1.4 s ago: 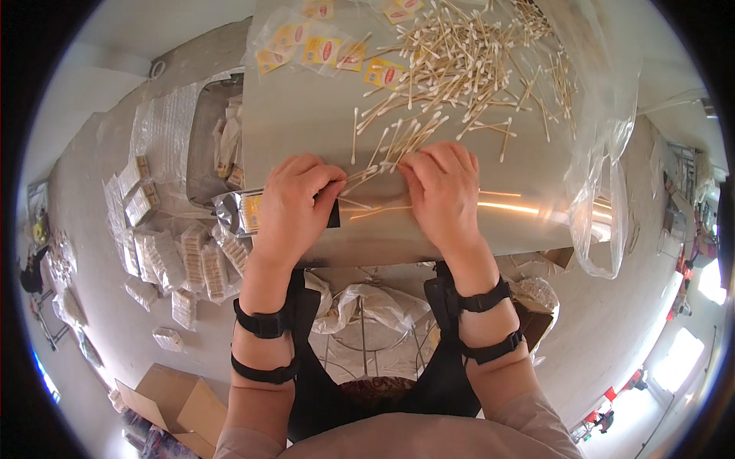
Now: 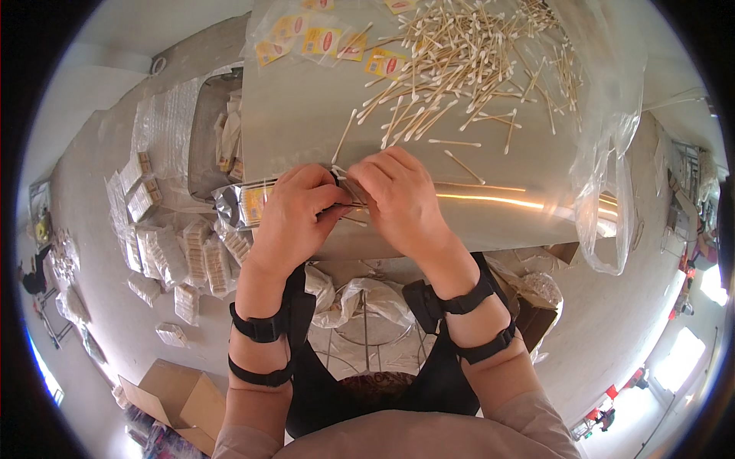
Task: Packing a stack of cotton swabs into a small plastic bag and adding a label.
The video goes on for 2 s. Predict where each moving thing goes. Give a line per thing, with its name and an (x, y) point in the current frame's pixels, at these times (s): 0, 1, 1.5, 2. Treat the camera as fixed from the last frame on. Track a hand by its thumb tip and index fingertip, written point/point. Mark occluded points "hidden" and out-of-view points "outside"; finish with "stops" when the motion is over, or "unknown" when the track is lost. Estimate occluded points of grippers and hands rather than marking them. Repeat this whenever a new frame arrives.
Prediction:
right hand: (368, 189)/(358, 176) (368, 195)/(355, 173) (396, 173)/(389, 159) (391, 206)/(393, 200)

